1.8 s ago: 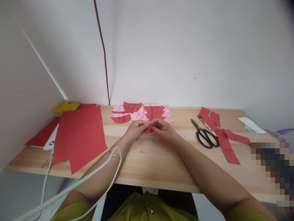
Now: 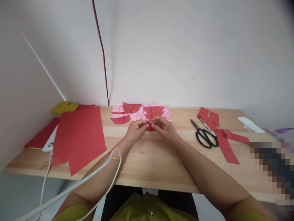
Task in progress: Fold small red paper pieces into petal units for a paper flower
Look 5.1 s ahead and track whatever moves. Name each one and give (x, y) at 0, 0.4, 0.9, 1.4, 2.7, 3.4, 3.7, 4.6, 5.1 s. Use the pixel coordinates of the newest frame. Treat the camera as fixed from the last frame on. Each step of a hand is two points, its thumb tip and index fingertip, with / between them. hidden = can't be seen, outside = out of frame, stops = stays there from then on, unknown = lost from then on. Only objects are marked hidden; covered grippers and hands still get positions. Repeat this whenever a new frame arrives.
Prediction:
small folded red paper piece: (150, 127) (150, 127) (150, 128) (150, 129) (150, 130) (150, 131) (151, 132) (151, 133) (152, 125)
left hand: (149, 126)/(149, 129) (150, 126)/(149, 129) (151, 127)/(149, 129) (150, 127)/(149, 130) (150, 131)/(150, 127) (151, 128)/(151, 129) (148, 128)/(149, 131) (152, 129)/(149, 130) (151, 126)/(154, 125)
right hand: (152, 126)/(152, 122) (152, 125)/(152, 126) (151, 126)/(153, 128) (151, 127)/(151, 126) (152, 130)/(151, 127) (151, 128)/(152, 127) (150, 128)/(152, 128) (151, 128)/(152, 132) (156, 123)/(154, 125)

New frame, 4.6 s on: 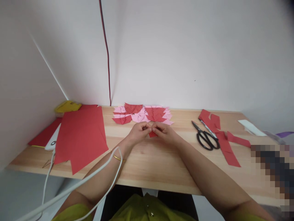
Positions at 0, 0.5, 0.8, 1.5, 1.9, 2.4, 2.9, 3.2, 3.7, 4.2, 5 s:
small folded red paper piece: (153, 134) (153, 126) (153, 125) (151, 129) (151, 129) (150, 128) (152, 130) (152, 127) (150, 128) (149, 131) (150, 126)
left hand: (153, 130)/(151, 131) (153, 127)/(155, 126) (151, 126)/(149, 122) (151, 127)/(150, 128) (152, 124)/(151, 128) (154, 128)/(152, 130) (152, 125)/(151, 129) (155, 130)/(154, 129) (153, 127)/(152, 125) (152, 126)/(150, 129) (152, 126)/(149, 128)
right hand: (153, 129)/(153, 133) (157, 124)/(155, 126) (160, 119)/(155, 121) (153, 127)/(153, 129) (154, 125)/(155, 129) (153, 126)/(153, 127) (154, 126)/(155, 129) (155, 124)/(154, 127) (153, 127)/(152, 128) (152, 129)/(152, 133) (153, 126)/(153, 125)

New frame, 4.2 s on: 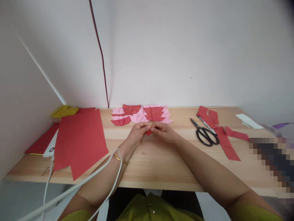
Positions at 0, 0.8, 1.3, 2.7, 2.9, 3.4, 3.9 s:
right hand: (152, 129)/(152, 133) (152, 126)/(152, 125) (153, 125)/(154, 129) (151, 127)/(155, 131) (153, 125)/(158, 131) (153, 125)/(154, 128) (153, 126)/(153, 128)

